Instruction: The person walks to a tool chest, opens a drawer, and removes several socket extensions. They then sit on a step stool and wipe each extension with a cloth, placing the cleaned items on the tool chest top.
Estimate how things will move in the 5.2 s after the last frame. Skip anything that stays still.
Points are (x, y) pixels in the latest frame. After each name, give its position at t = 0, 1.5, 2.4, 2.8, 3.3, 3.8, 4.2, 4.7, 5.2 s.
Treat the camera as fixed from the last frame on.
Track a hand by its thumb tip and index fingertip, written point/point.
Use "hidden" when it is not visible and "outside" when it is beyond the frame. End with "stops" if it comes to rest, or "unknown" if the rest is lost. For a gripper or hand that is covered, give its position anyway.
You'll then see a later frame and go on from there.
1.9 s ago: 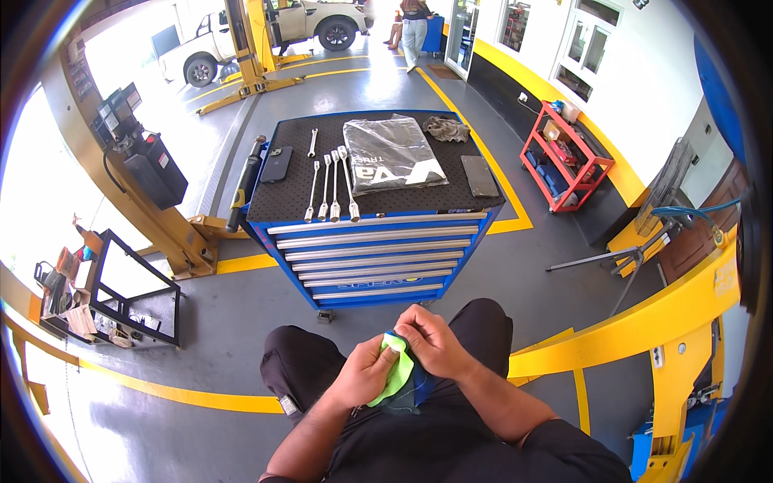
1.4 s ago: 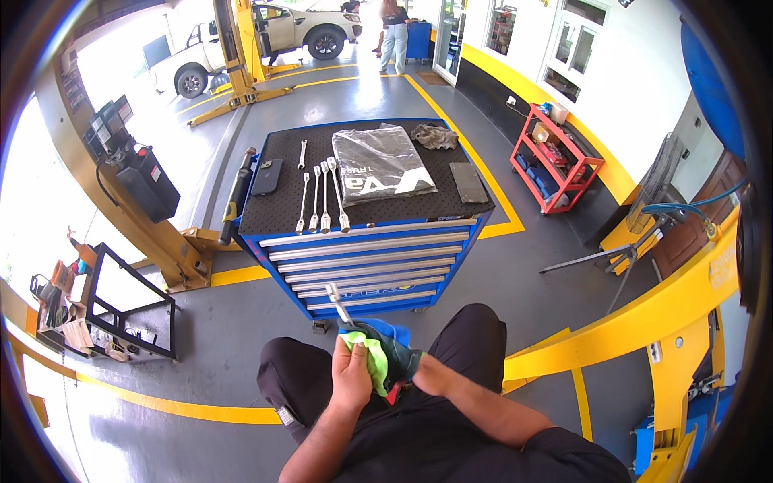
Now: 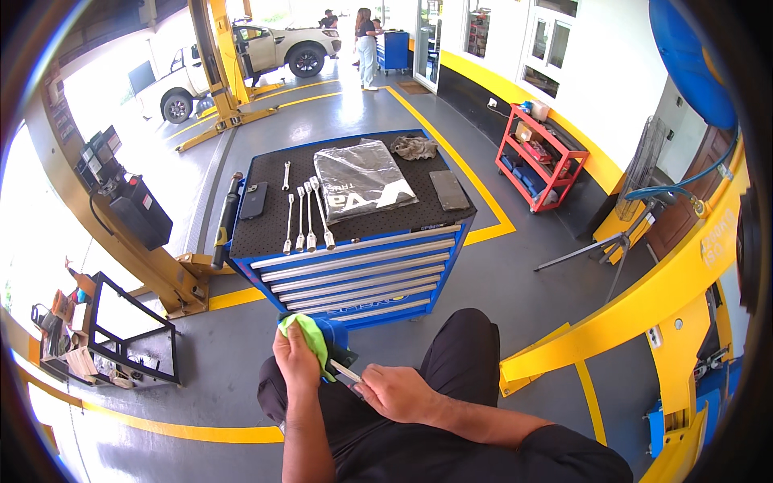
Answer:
green and blue cloth: (318, 342) (330, 355) (295, 336) (315, 338) (303, 338) (290, 341) (291, 347) (291, 356) (312, 361)
chrome double-ended socket wrench: (339, 368) (330, 359) (339, 375) (352, 372) (347, 375) (339, 379) (337, 377) (335, 384) (339, 385)
left hand: (289, 321)/(304, 322) (286, 339)/(303, 331) (260, 322)/(283, 315) (279, 321)/(300, 315) (265, 323)/(297, 317) (254, 331)/(280, 322) (259, 333)/(282, 324) (249, 343)/(281, 338) (269, 345)/(297, 338)
right hand: (358, 387)/(370, 384) (359, 391)/(369, 389) (359, 391)/(373, 398) (365, 385)/(376, 386) (370, 380)/(382, 403) (358, 392)/(374, 398) (360, 393)/(374, 394) (358, 381)/(379, 401) (353, 392)/(365, 411)

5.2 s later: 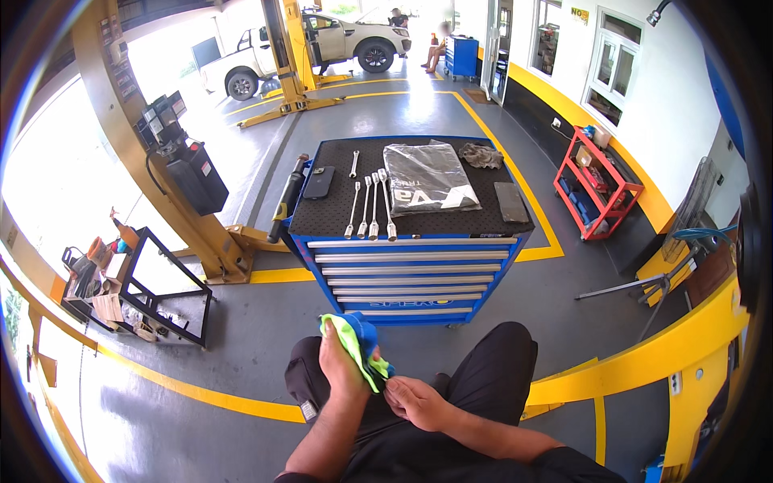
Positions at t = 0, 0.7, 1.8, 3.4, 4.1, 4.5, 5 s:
green and blue cloth: (356, 344) (335, 326) (329, 342) (372, 353) (416, 396) (411, 394) (408, 396)
chrome double-ended socket wrench: (378, 372) (370, 364) (365, 373) (363, 354) (428, 343) (430, 343) (431, 351)
left hand: (318, 321)/(347, 319) (304, 312)/(326, 303) (296, 325)/(322, 326) (336, 333)/(354, 326) (421, 365)/(423, 376) (417, 364)/(418, 375) (411, 375)/(404, 383)
right hand: (390, 381)/(397, 402) (390, 382)/(403, 390) (384, 386)/(392, 400) (392, 381)/(395, 370) (448, 304)/(431, 315) (454, 305)/(444, 314) (458, 316)/(452, 320)

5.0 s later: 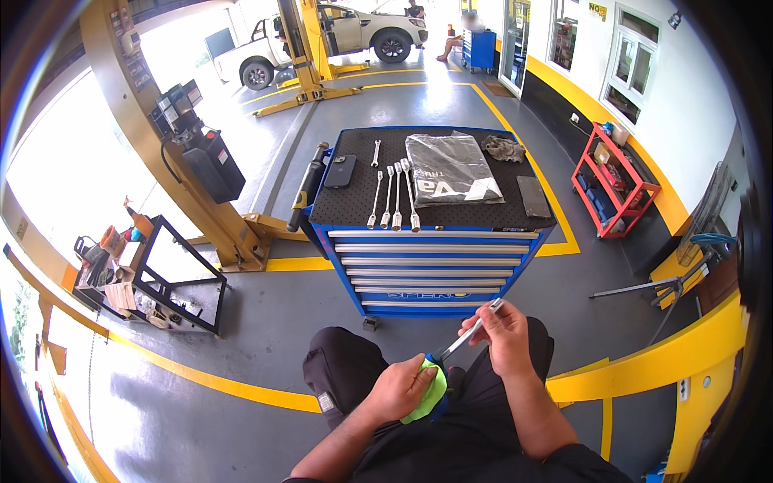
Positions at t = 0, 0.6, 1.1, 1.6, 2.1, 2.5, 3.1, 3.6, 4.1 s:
green and blue cloth: (429, 390) (429, 402) (420, 402) (423, 395) (425, 394) (428, 372) (392, 338) (414, 334) (393, 338)
chrome double-ended socket wrench: (454, 345) (447, 363) (447, 356) (451, 349) (449, 350) (426, 356) (407, 363) (404, 337) (409, 362)
left hand: (433, 369)/(425, 376) (442, 372)/(450, 382) (431, 370)/(441, 378) (429, 364)/(439, 374) (431, 365)/(448, 364) (420, 340)/(435, 337) (361, 315)/(375, 307) (387, 323)/(396, 310) (365, 318)/(379, 311)
right hand: (483, 311)/(477, 314) (464, 343)/(455, 340) (466, 337)/(465, 318) (475, 322)/(480, 301) (463, 333)/(465, 314) (441, 354)/(443, 332) (421, 371)/(422, 386) (427, 365)/(432, 362) (418, 374)/(419, 386)

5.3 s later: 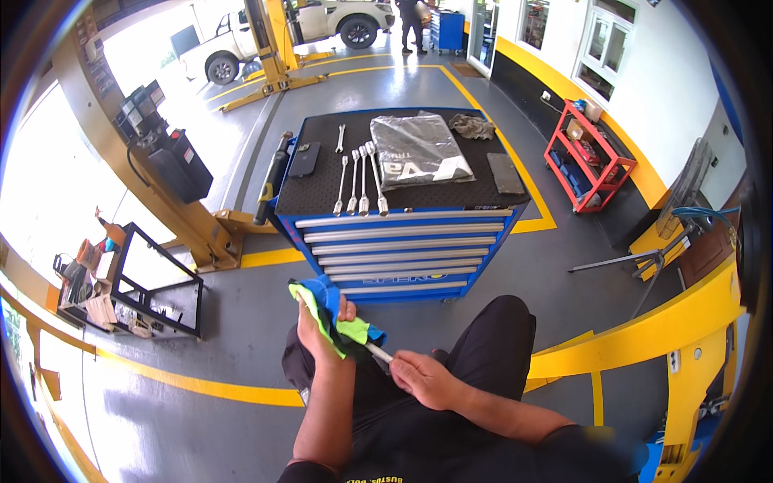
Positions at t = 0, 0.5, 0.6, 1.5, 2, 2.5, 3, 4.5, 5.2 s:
green and blue cloth: (331, 314) (402, 328) (399, 330) (396, 328) (423, 376) (406, 382) (418, 390) (347, 323) (390, 344)
chrome double-ended socket wrench: (372, 348) (382, 319) (377, 319) (371, 304) (435, 318) (434, 317) (427, 334) (373, 354) (387, 316)
left hand: (301, 296)/(324, 300) (377, 331)/(385, 311) (379, 326)/(387, 313) (377, 315)/(388, 309) (413, 358)/(427, 359) (365, 363)/(402, 359) (416, 368)/(428, 365) (317, 312)/(328, 299) (401, 327)/(392, 330)
right hand: (394, 362)/(400, 377) (409, 354)/(407, 363) (406, 356)/(405, 361) (419, 328)/(411, 336) (444, 281)/(436, 279) (461, 277)/(452, 272) (428, 318)/(426, 299) (396, 376)/(404, 380) (405, 343)/(417, 347)

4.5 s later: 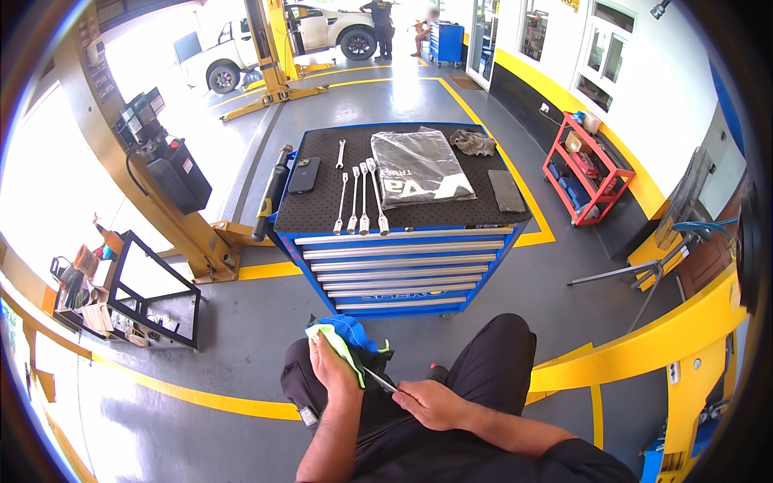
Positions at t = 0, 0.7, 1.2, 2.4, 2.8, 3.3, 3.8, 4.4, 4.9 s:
green and blue cloth: (347, 344) (390, 363) (321, 255) (336, 286) (401, 384) (410, 345) (379, 322) (376, 328) (371, 329)
chrome double-ended socket wrench: (373, 376) (387, 336) (326, 220) (322, 210) stops
chrome double-ended socket wrench: (342, 203) (342, 203) (342, 203) (355, 234) (421, 338) (405, 353) (391, 348) (386, 354) (390, 357)
left hand: (316, 332)/(327, 320) (401, 347)/(392, 349) (331, 239)/(320, 234) (350, 270)/(341, 272) (410, 369)/(404, 367) (382, 335)/(410, 330) (371, 310)/(377, 308) (357, 313)/(370, 315) (362, 317)/(366, 318)
right hand: (396, 396)/(404, 400) (405, 364)/(417, 366) (415, 368)/(421, 356) (417, 372)/(419, 367) (416, 353)/(407, 357) (412, 358)/(410, 373) (402, 357)/(407, 371) (398, 368)/(411, 376) (410, 371)/(420, 387)

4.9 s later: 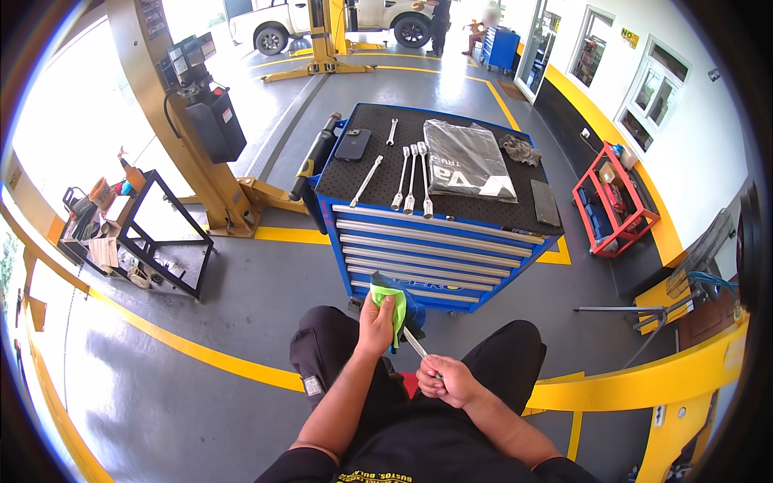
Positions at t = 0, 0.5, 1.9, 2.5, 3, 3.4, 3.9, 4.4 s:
green and blue cloth: (395, 309) (383, 312) (382, 307) (380, 304) (384, 309) (365, 305) (392, 311) (409, 323)
chrome double-ended socket wrench: (412, 339) (405, 346) (405, 345) (404, 347) (411, 355) (400, 351) (419, 352) (418, 342)
left hand: (388, 296)/(392, 297) (378, 296)/(369, 301) (371, 290)/(369, 287) (370, 286)/(366, 279) (374, 295)/(370, 283) (335, 284)/(353, 282) (372, 295)/(384, 289) (374, 314)/(394, 298)
right hand: (427, 357)/(433, 376) (420, 371)/(430, 381) (424, 371)/(431, 390) (422, 373)/(433, 391) (432, 372)/(438, 397) (409, 379)/(423, 385) (422, 370)/(422, 387) (425, 374)/(436, 378)

